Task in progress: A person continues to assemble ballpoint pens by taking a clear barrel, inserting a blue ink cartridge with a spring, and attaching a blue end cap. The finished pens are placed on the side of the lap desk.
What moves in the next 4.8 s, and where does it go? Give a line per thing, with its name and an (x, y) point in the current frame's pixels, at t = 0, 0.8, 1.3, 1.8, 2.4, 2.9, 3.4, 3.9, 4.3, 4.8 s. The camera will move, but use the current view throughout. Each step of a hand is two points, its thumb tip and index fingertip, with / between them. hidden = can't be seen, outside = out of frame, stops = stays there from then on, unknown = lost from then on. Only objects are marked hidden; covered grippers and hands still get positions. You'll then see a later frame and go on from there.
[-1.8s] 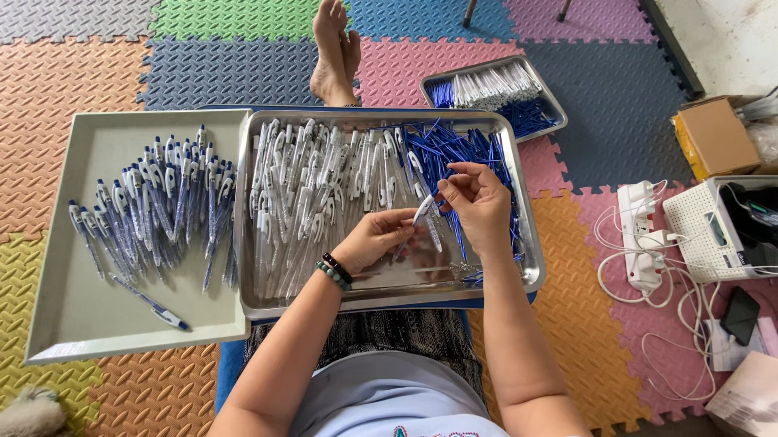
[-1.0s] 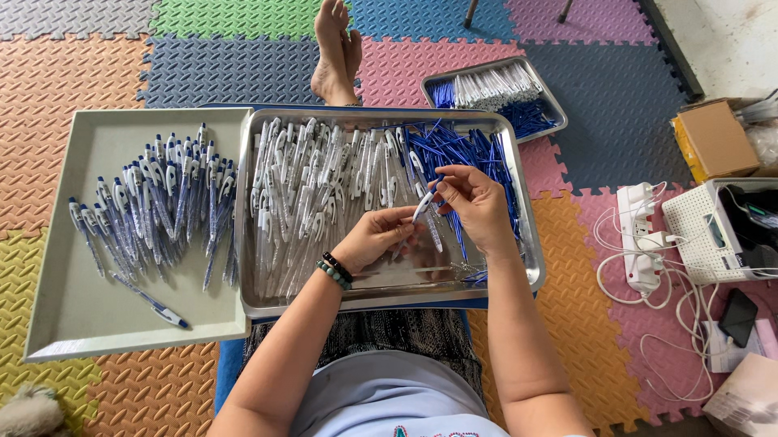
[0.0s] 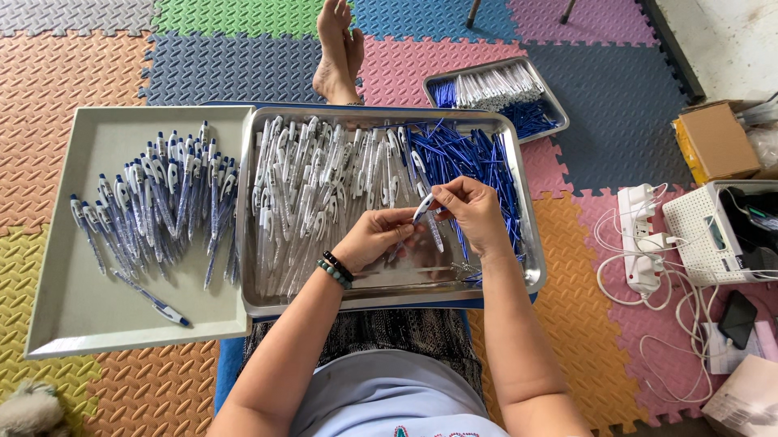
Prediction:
clear pen barrel with white clip: (413, 221) (409, 220) (283, 163) hidden hidden hidden hidden hidden hidden hidden
clear pen barrel with white clip: hidden hidden (392, 210) (392, 210) (392, 201) (405, 199) (413, 213) (413, 210) stops
small metal spring: hidden hidden hidden hidden hidden (437, 200) (442, 181) hidden hidden hidden
left hand: (412, 231)/(420, 212) (414, 223)/(420, 203) (286, 182)/(295, 160) (174, 185)/(148, 163) (402, 228)/(390, 214) (400, 216)/(401, 204) (410, 226)/(417, 216) stops
right hand: (432, 188)/(434, 193) (447, 179)/(447, 176) (471, 214)/(472, 215) (470, 215)/(473, 217) (442, 224)/(443, 220) (442, 208)/(437, 202) (446, 174)/(455, 159) (450, 181)/(456, 172) (455, 206)/(456, 199) (469, 206)/(468, 184)

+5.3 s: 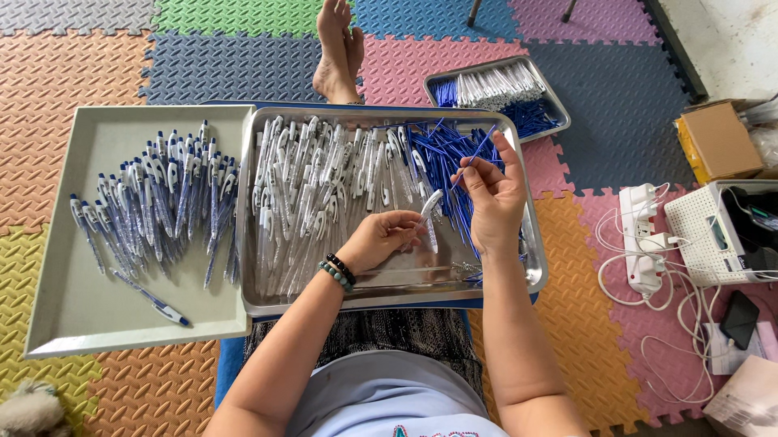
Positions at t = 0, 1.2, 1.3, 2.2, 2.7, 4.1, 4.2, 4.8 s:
clear pen barrel with white clip: (421, 218) (410, 208) (408, 205) (400, 206) (403, 208) (413, 220) stops
blue ink cartridge: (473, 158) (406, 219) (406, 218) (399, 220) (401, 221) hidden hidden hidden
blue pen end cap with stem: hidden hidden hidden hidden (451, 209) (448, 179) (448, 179) (447, 185)
left hand: (415, 232)/(422, 219) (411, 224)/(418, 207) (407, 221)/(411, 196) (401, 210)/(406, 195) (405, 215)/(408, 201) (413, 228)/(416, 212) (413, 229)/(417, 213) (416, 233)/(420, 217)
right hand: (468, 170)/(496, 135) (450, 191)/(453, 187) (446, 214)/(448, 211) (453, 200)/(453, 199) (449, 206)/(451, 202) (454, 174)/(458, 159) (455, 175)/(458, 159) (446, 179)/(449, 167)

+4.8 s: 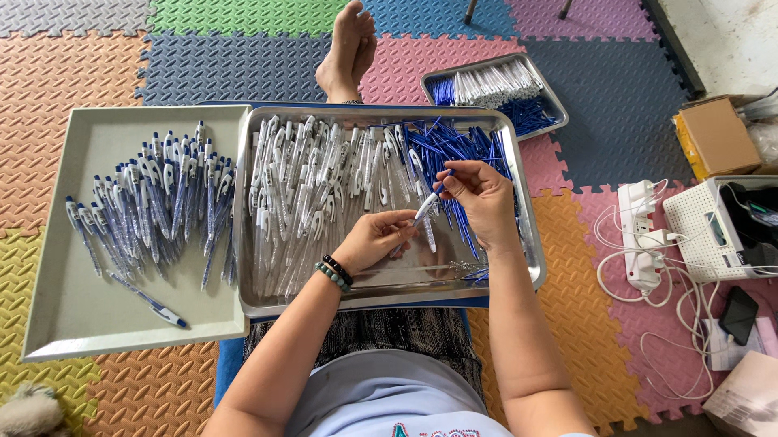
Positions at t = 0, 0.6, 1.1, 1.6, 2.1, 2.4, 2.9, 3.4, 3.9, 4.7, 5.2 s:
clear pen barrel with white clip: (415, 220) (414, 217) (412, 219) (413, 221) (414, 219) (413, 219) (413, 218) (414, 217) (408, 225) (212, 184) hidden
blue pen end cap with stem: (444, 183) (434, 186) (433, 189) (434, 193) (435, 191) (435, 190) (434, 187) (436, 186) (426, 189) hidden hidden
left hand: (413, 232)/(418, 216) (414, 229)/(418, 213) (411, 229)/(416, 213) (412, 231)/(416, 216) (411, 231)/(417, 215) (411, 230)/(417, 214) (411, 230)/(416, 214) (413, 229)/(416, 213) (410, 216)/(418, 211) (228, 174)/(222, 159) (308, 187)/(306, 164)
right hand: (442, 177)/(446, 165) (440, 180)/(434, 177) (434, 184)/(429, 183) (434, 187)/(433, 191) (436, 184)/(435, 190) (436, 183)/(431, 185) (433, 183)/(437, 185) (436, 180)/(438, 181) (426, 188)/(428, 188) (449, 210)/(449, 208) (437, 218)/(443, 209)

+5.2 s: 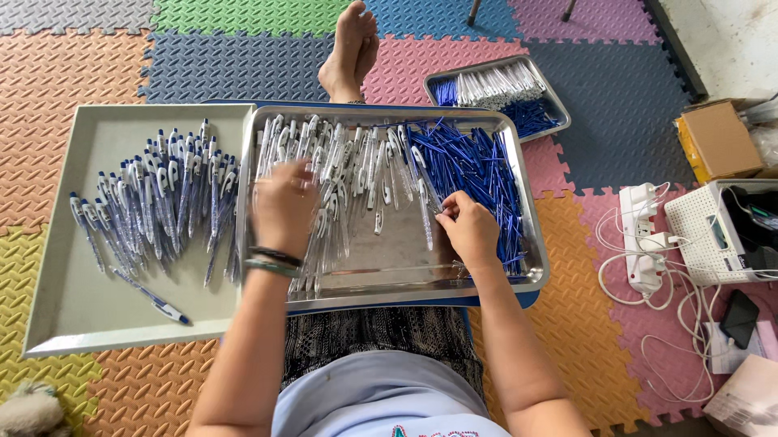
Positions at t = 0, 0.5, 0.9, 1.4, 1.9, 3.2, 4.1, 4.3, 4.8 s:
clear pen barrel with white clip: (425, 217) (412, 210) (396, 208) (406, 215) (401, 219) (380, 214) (383, 226) stops
blue ink cartridge: hidden hidden hidden hidden hidden (443, 198) (405, 174) (398, 184) hidden
small metal spring: hidden (446, 220) (435, 220) (418, 188) (405, 193) hidden hidden hidden hidden
left hand: (311, 187)/(309, 164) (407, 223)/(406, 211) (399, 225)/(399, 212) (405, 230)/(403, 219) (400, 236)/(401, 220) (381, 227)/(376, 211) (385, 238)/(383, 222) stops
right hand: (439, 219)/(445, 210) (455, 230)/(451, 221) (437, 216)/(438, 198) (420, 180)/(427, 176) (406, 191)/(410, 187) (440, 191)/(442, 187) (395, 193)/(400, 186) (391, 199)/(396, 191) (423, 178)/(427, 173)

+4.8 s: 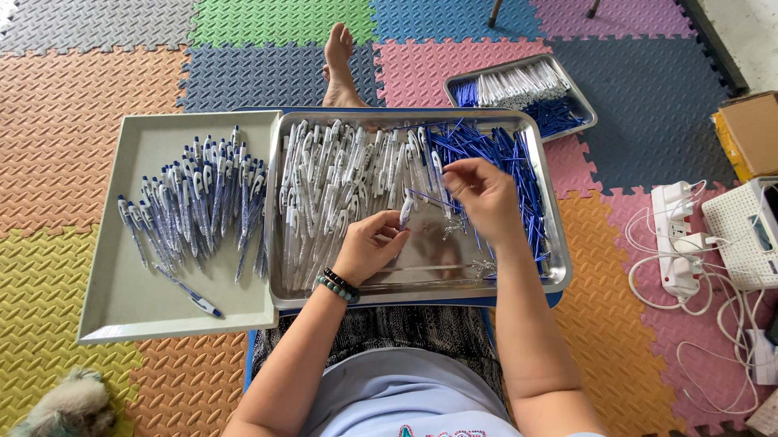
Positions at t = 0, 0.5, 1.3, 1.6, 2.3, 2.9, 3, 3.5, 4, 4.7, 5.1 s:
blue pen end cap with stem: hidden (469, 185) (446, 191) (434, 188) (429, 183) (429, 190) (429, 190) (428, 192) (420, 189) (420, 190) (427, 193)
right hand: (443, 175)/(448, 171) (468, 185)/(467, 184) (443, 191)/(445, 166) (435, 194)/(432, 172) (425, 191)/(431, 161) (426, 186)/(425, 168) (425, 187)/(423, 170) (422, 192)/(428, 178) (415, 188)/(416, 174) (425, 182)/(417, 174) (431, 177)/(429, 176)

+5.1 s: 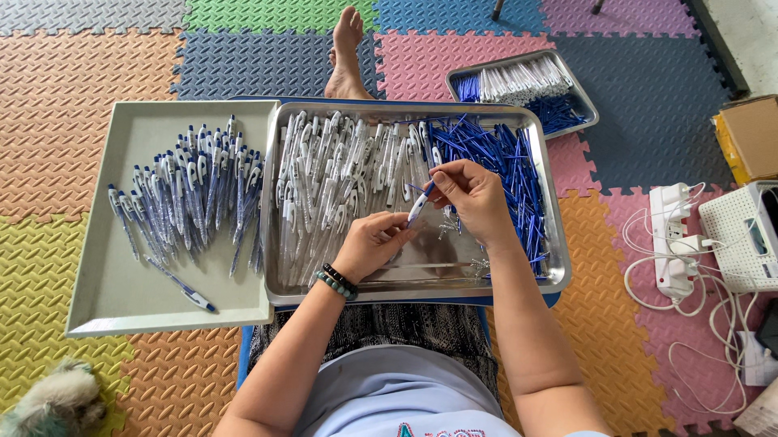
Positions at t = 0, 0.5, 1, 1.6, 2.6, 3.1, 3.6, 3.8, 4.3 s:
blue pen end cap with stem: (429, 189) (430, 189) (419, 195) (423, 199) (434, 194) (435, 189) (408, 200) (403, 203) (407, 197)
right hand: (434, 174)/(432, 172) (433, 176)/(434, 176) (424, 185)/(420, 175) (422, 191)/(429, 185) (437, 182)/(440, 181) (442, 179)/(444, 174) (410, 190)/(404, 180) (405, 192)/(398, 182) (410, 189)/(408, 181)

